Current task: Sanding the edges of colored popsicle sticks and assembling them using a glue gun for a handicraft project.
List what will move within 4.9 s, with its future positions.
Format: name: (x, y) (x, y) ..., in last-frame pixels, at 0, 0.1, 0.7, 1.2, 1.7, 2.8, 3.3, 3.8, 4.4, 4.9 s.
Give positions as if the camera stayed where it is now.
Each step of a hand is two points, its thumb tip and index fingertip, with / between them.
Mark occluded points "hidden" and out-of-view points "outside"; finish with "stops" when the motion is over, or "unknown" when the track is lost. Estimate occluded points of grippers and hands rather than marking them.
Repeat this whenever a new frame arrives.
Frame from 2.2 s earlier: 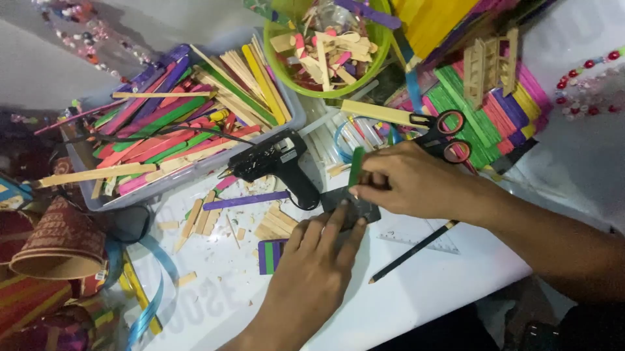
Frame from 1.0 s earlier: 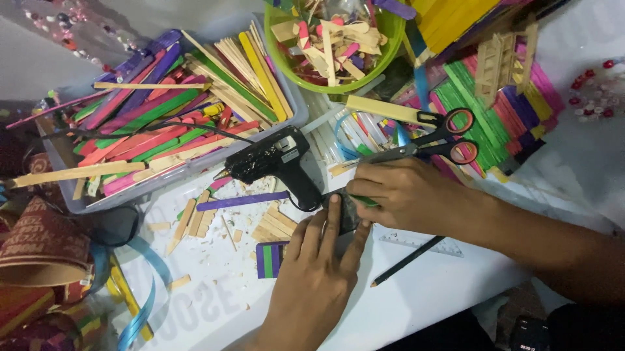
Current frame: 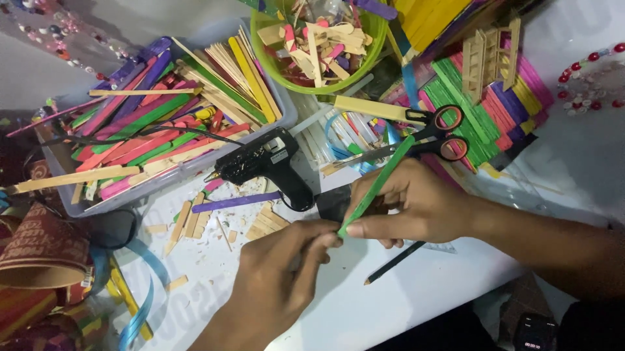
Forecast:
green popsicle stick: (377, 186) (376, 186) (380, 180) (362, 190) (356, 204) (369, 184) (374, 182) (374, 201) (353, 210) (346, 211)
black hot glue gun: (263, 163) (263, 163) (263, 163) (263, 163) (263, 163) (263, 163) (263, 163) (263, 163) (263, 163) (262, 181)
purple and green popsicle stick frame: (264, 259) (264, 259) (264, 259) (264, 259) (264, 259) (264, 259) (264, 259) (264, 259) (274, 291) (292, 350)
left hand: (330, 240)/(335, 235) (312, 233)/(320, 221) (324, 242)/(323, 245) (316, 247)/(343, 219) (317, 250)/(344, 217) (335, 238)/(322, 229) (310, 231)/(318, 230) (305, 302)/(293, 244) (282, 321)/(260, 274) outside
right hand: (352, 231)/(347, 231) (351, 231)/(347, 232) (350, 222)/(354, 225) (344, 192)/(355, 195) (340, 197)/(353, 202) (345, 222)/(336, 228) (358, 200)/(350, 195) (351, 225)/(354, 206) (338, 225)/(323, 178) (286, 213)/(303, 194)

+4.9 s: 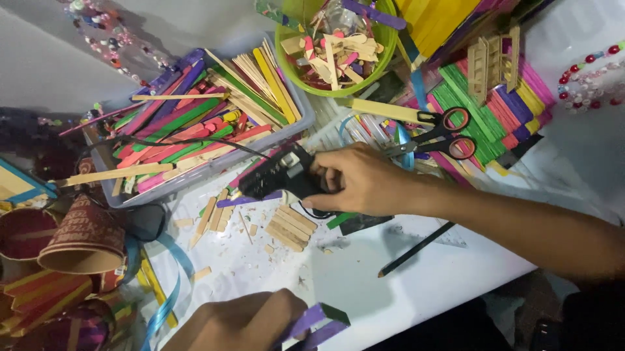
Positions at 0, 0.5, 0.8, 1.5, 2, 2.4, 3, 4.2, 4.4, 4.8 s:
black hot glue gun: (283, 175) (408, 96) (399, 131) (403, 144) (412, 123) (369, 193) (396, 148) (374, 190) (373, 196) (372, 200)
purple and green popsicle stick frame: (312, 329) (301, 231) (312, 191) (285, 186) (299, 182) (295, 182) (314, 178) (310, 174) (314, 180) (316, 181)
left hand: (332, 342)/(288, 339) (308, 258)/(304, 242) (310, 207)/(320, 191) (293, 199)/(293, 180) (312, 206)/(315, 182) (320, 210)/(316, 190) (312, 210)/(293, 168) (314, 219)/(290, 186) (317, 223)/(292, 191) (320, 227)/(296, 196)
right hand: (305, 206)/(320, 189) (371, 141)/(364, 124) (366, 162)/(373, 147) (371, 161)/(368, 136) (379, 156)/(366, 137) (361, 199)/(348, 185) (353, 175)/(352, 149) (355, 171)/(361, 179) (355, 179)/(357, 185) (355, 175)/(364, 188)

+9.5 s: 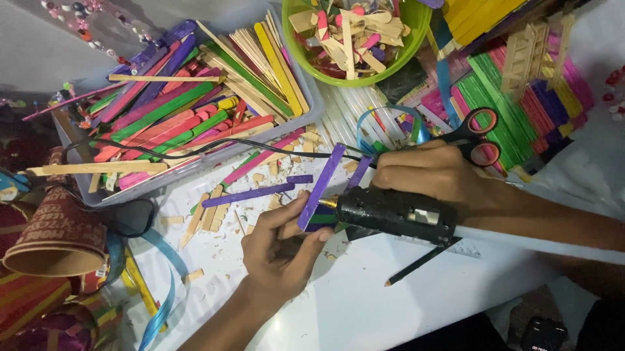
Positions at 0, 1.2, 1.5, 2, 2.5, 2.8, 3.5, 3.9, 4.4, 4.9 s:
purple and green popsicle stick frame: (331, 192) (330, 191) (331, 191) (331, 190) (304, 181) stops
left hand: (327, 235)/(301, 200) (326, 234)/(300, 198) (325, 235)/(301, 199) (326, 234)/(301, 197) (298, 224)/(275, 189) (294, 224)/(268, 189) stops

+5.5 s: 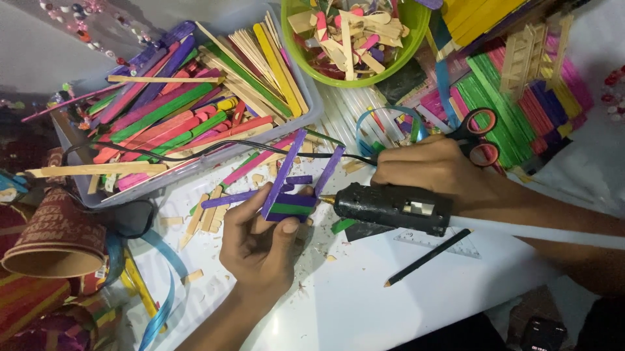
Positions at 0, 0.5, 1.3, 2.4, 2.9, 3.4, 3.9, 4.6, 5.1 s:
black hot glue gun: (393, 207) (394, 201) (392, 202) (395, 200) (396, 199) (396, 196) (388, 194) (391, 174) (419, 119)
purple and green popsicle stick frame: (301, 182) (301, 182) (299, 180) (304, 180) (305, 180) (319, 180) (321, 192) (329, 200) (270, 184)
left hand: (292, 223)/(266, 192) (290, 223)/(265, 192) (288, 222)/(265, 190) (291, 222)/(269, 190) (290, 219)/(270, 189) (305, 213)/(287, 179) (302, 210)/(295, 180) (307, 218)/(301, 191) (235, 207)/(236, 180)
right hand: (376, 177)/(386, 190) (375, 175)/(386, 183) (375, 172)/(384, 186) (381, 191)/(387, 183) (379, 185)/(386, 185) (381, 186)/(382, 180) (376, 192)/(377, 181) (372, 178)/(381, 172) (389, 142)/(398, 128)

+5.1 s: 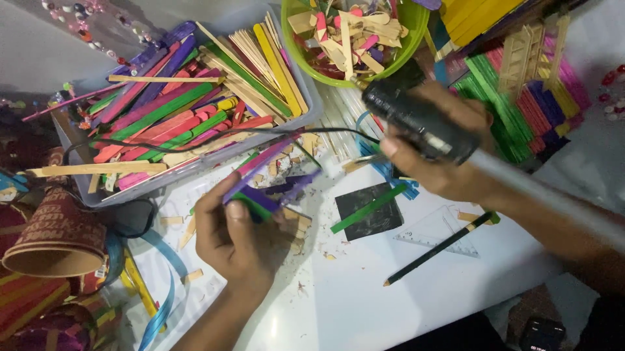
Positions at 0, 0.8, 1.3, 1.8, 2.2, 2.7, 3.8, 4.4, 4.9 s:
green popsicle stick: (369, 208) (369, 208) (369, 208) (361, 215) (385, 227) (341, 196) (321, 199) stops
black hot glue gun: (418, 119) (346, 139) (283, 137) stops
purple and green popsicle stick frame: (270, 183) (359, 271) (363, 259) (311, 202) (289, 190) (299, 187) (323, 192) stops
left hand: (236, 206)/(236, 179) (324, 285)/(315, 266) (329, 273)/(318, 253) (291, 233)/(277, 214) (274, 226)/(261, 194) (296, 217)/(283, 210) (322, 223)/(300, 177) stops
right hand: (388, 142)/(397, 128) (352, 175)/(360, 137) (301, 166)/(296, 151) (374, 216)/(356, 197) (401, 226)/(395, 219) (361, 206)/(359, 183) (350, 208)/(336, 188) (351, 205)/(340, 188) (357, 203)/(338, 189)

